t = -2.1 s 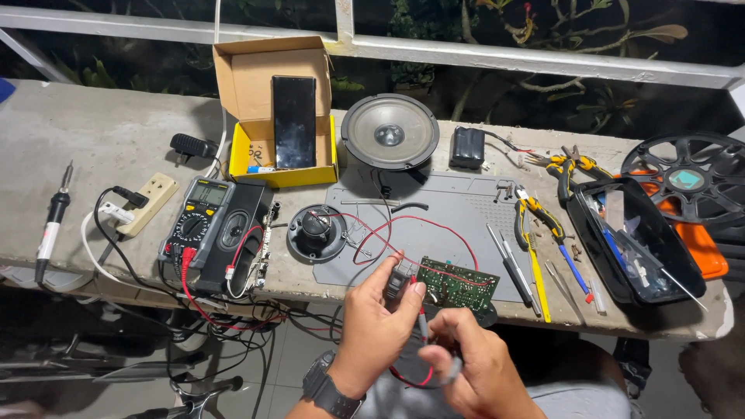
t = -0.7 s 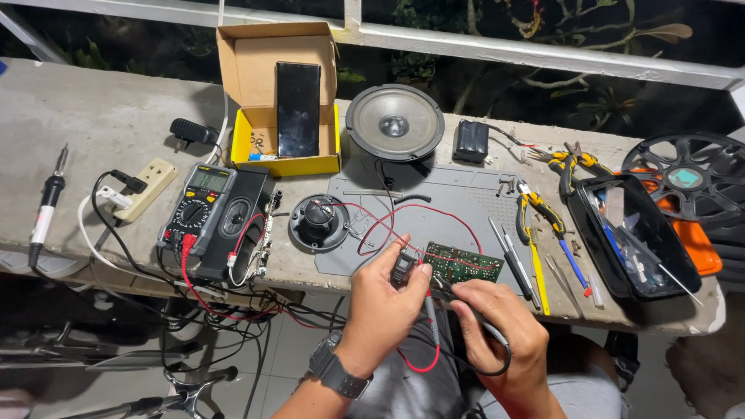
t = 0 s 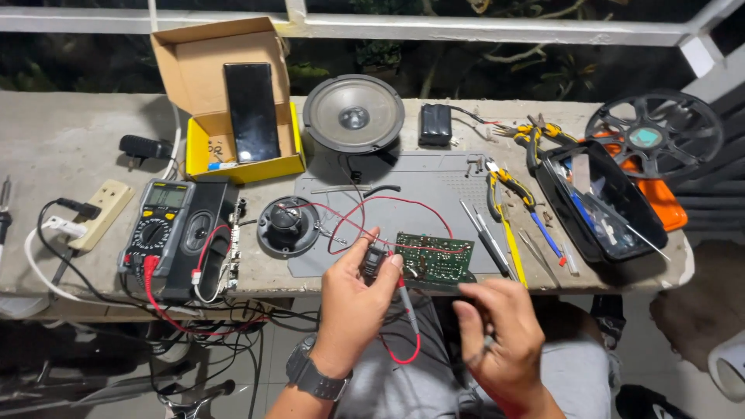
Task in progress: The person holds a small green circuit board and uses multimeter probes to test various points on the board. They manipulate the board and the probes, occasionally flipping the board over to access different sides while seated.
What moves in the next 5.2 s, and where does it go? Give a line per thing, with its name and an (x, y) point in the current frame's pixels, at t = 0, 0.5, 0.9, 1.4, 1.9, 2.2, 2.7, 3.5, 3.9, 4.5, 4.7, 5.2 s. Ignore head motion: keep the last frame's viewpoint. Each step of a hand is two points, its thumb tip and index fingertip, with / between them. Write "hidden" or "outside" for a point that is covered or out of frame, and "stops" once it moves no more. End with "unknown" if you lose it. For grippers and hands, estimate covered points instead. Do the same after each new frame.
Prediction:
green circuit board with black faceplate: (434, 261) (433, 258) (432, 260) (432, 262) (433, 267) (434, 269) (436, 268) (438, 268) (437, 269) (436, 269) (437, 270) (435, 280)
red multimeter probe: (405, 298) (415, 297) (372, 322) (395, 358) stops
black multimeter probe: (484, 346) (478, 315) (478, 311) (479, 317) (476, 323) (484, 319) (487, 321) (488, 323) (489, 323) (488, 323) stops
black two-pin power plug: (372, 262) (372, 267) (344, 276) (373, 284) stops
left hand: (397, 257)/(379, 229) (407, 269)/(388, 242) (377, 282)/(367, 262) (399, 282)/(388, 262) (401, 284)/(385, 263) (402, 287)/(387, 264) (403, 287)/(386, 265) (403, 288)/(388, 266) (403, 288)/(388, 266) (404, 288)/(387, 267) (404, 289)/(387, 267) (403, 297)/(387, 267)
right hand: (464, 304)/(465, 287) (453, 287)/(455, 279) (453, 285)/(454, 278) (455, 283)/(456, 280) (457, 287)/(474, 268) (464, 286)/(473, 268) (466, 290)/(475, 270) stops

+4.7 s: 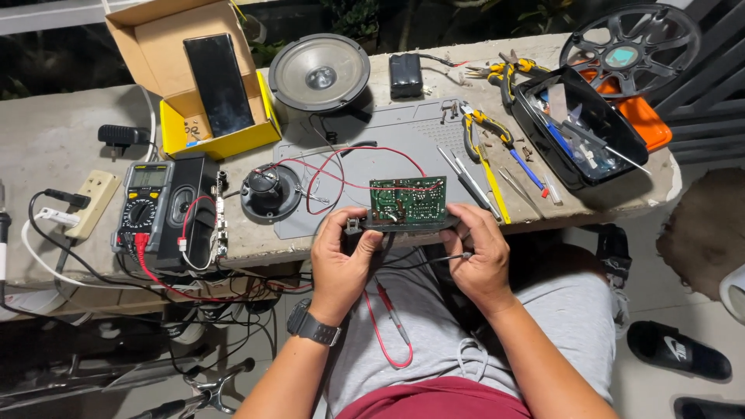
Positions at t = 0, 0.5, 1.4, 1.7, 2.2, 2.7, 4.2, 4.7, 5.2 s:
black multimeter probe: (466, 255) (463, 251) (465, 251) (464, 251) (465, 253) (463, 253) (463, 231) stops
left hand: (380, 231)/(363, 212) (380, 237)/(361, 211) (366, 206)/(368, 204) (362, 204)/(367, 207) (354, 248)/(339, 271) (345, 278)/(336, 268) (352, 220)/(354, 205) stops
right hand: (443, 227)/(449, 205) (448, 225)/(448, 210) (446, 225)/(447, 212) (446, 226)/(447, 213) (446, 226)/(447, 214) (444, 227)/(446, 214) (449, 208)/(444, 204) (445, 200)/(443, 195) (445, 202)/(444, 199)

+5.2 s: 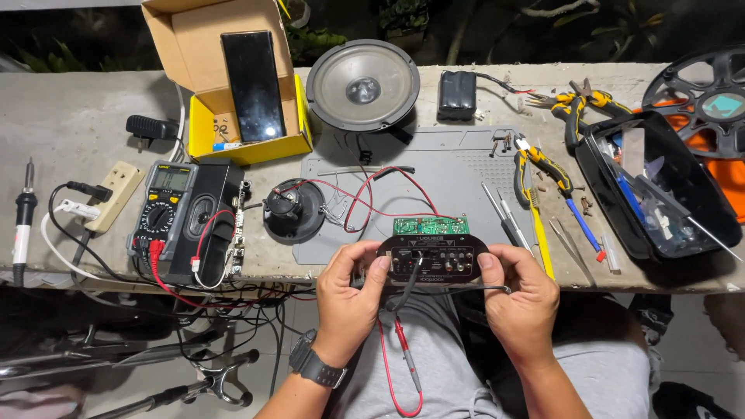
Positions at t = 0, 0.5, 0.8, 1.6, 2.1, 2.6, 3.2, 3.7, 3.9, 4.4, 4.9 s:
black multimeter probe: (504, 289) (508, 269) (507, 268) (504, 266) (504, 269) (507, 271) (506, 272) (509, 274) (510, 275) (485, 299) (474, 291)
right hand: (487, 257)/(486, 252) (489, 241)/(485, 236) (487, 240)/(484, 237) (487, 241)/(484, 239) (487, 243)/(483, 241) (488, 244)/(484, 242) (487, 244)/(484, 242) (493, 246)/(488, 246) (491, 246)/(489, 240) (465, 265)/(467, 262) (463, 263)/(466, 259)

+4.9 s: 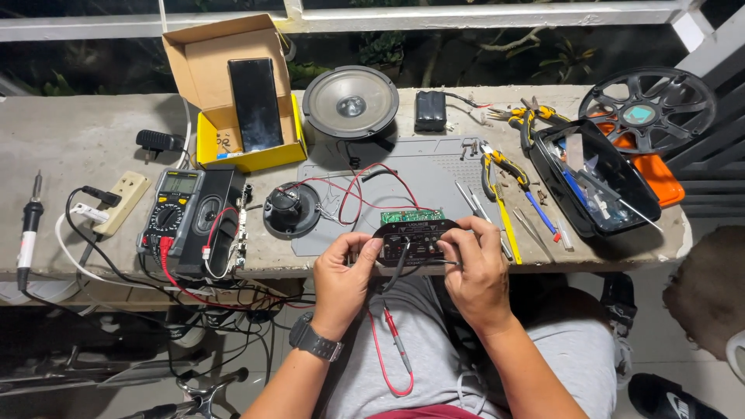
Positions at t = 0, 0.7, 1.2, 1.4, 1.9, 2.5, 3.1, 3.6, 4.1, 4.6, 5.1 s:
green circuit board with black faceplate: (414, 239) (415, 237) (416, 239) (416, 246) (416, 248) (414, 245) (411, 223) stops
black multimeter probe: (454, 264) (456, 263) (472, 288) hidden hidden hidden hidden hidden hidden hidden hidden
left hand: (378, 241)/(377, 242) (377, 240)/(376, 241) (377, 240)/(375, 238) (375, 252)/(370, 234) (375, 257)/(377, 249) (378, 254)/(377, 253) (379, 232)/(378, 230) stops
right hand: (443, 241)/(445, 238) (446, 241)/(443, 237) (444, 271)/(448, 256) (445, 322)/(440, 301) (460, 278)/(455, 274) (442, 255)/(444, 253) (450, 223)/(446, 216) (446, 220)/(446, 217) (446, 219)/(446, 219) (445, 219)/(445, 218) (438, 221)/(436, 218)

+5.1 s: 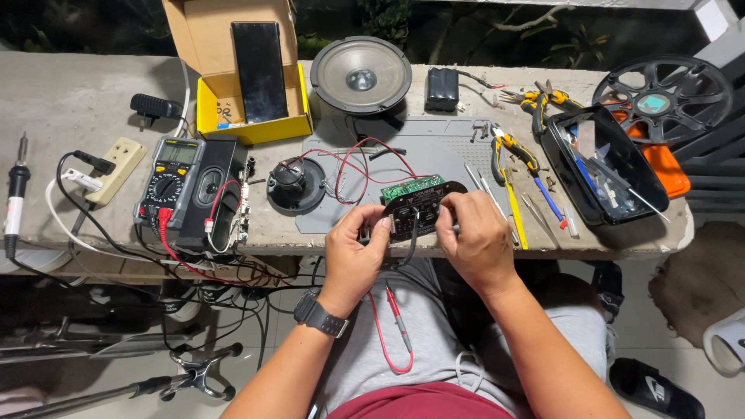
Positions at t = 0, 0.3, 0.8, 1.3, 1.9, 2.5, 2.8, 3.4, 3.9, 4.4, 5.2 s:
green circuit board with black faceplate: (419, 206) (419, 206) (418, 206) (419, 206) (418, 213) (414, 209) (405, 211) (420, 204) stops
black two-pin power plug: hidden hidden hidden (351, 215) (260, 245) (309, 260) (303, 254) (64, 147) hidden hidden hidden
left hand: (386, 220)/(388, 212) (386, 220)/(388, 212) (386, 220)/(387, 211) (350, 218)/(360, 200) (267, 261)/(274, 238) (308, 276)/(308, 244) (299, 270)/(297, 255) (52, 141)/(69, 141) (77, 137)/(102, 137) (88, 138)/(103, 140) (107, 145)/(110, 133)
right hand: (447, 206)/(445, 204) (446, 205)/(443, 204) (438, 207)/(437, 205) (438, 209)/(435, 204) (378, 269)/(373, 265) (439, 206)/(432, 191) (416, 206)/(410, 194) (377, 256)/(368, 244) (367, 280)/(360, 268) (359, 308)/(353, 295) (429, 257)/(424, 249)

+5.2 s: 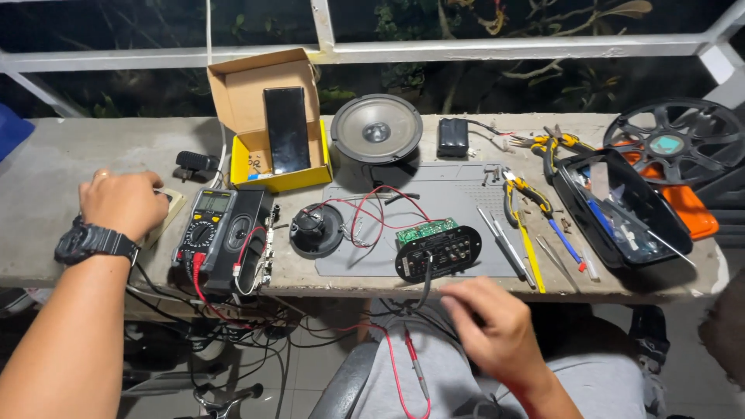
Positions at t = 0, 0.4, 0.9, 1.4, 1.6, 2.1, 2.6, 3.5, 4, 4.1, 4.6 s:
left hand: (157, 196)/(161, 186) (153, 169)/(147, 153) (410, 264)/(401, 247) (415, 260)/(400, 251) (413, 260)/(399, 252) (411, 263)/(400, 256) stops
right hand: (447, 302)/(441, 294) (485, 269)/(489, 251) (479, 264)/(486, 241) (482, 261)/(488, 246) (482, 259)/(486, 246) (485, 261)/(487, 249) stops

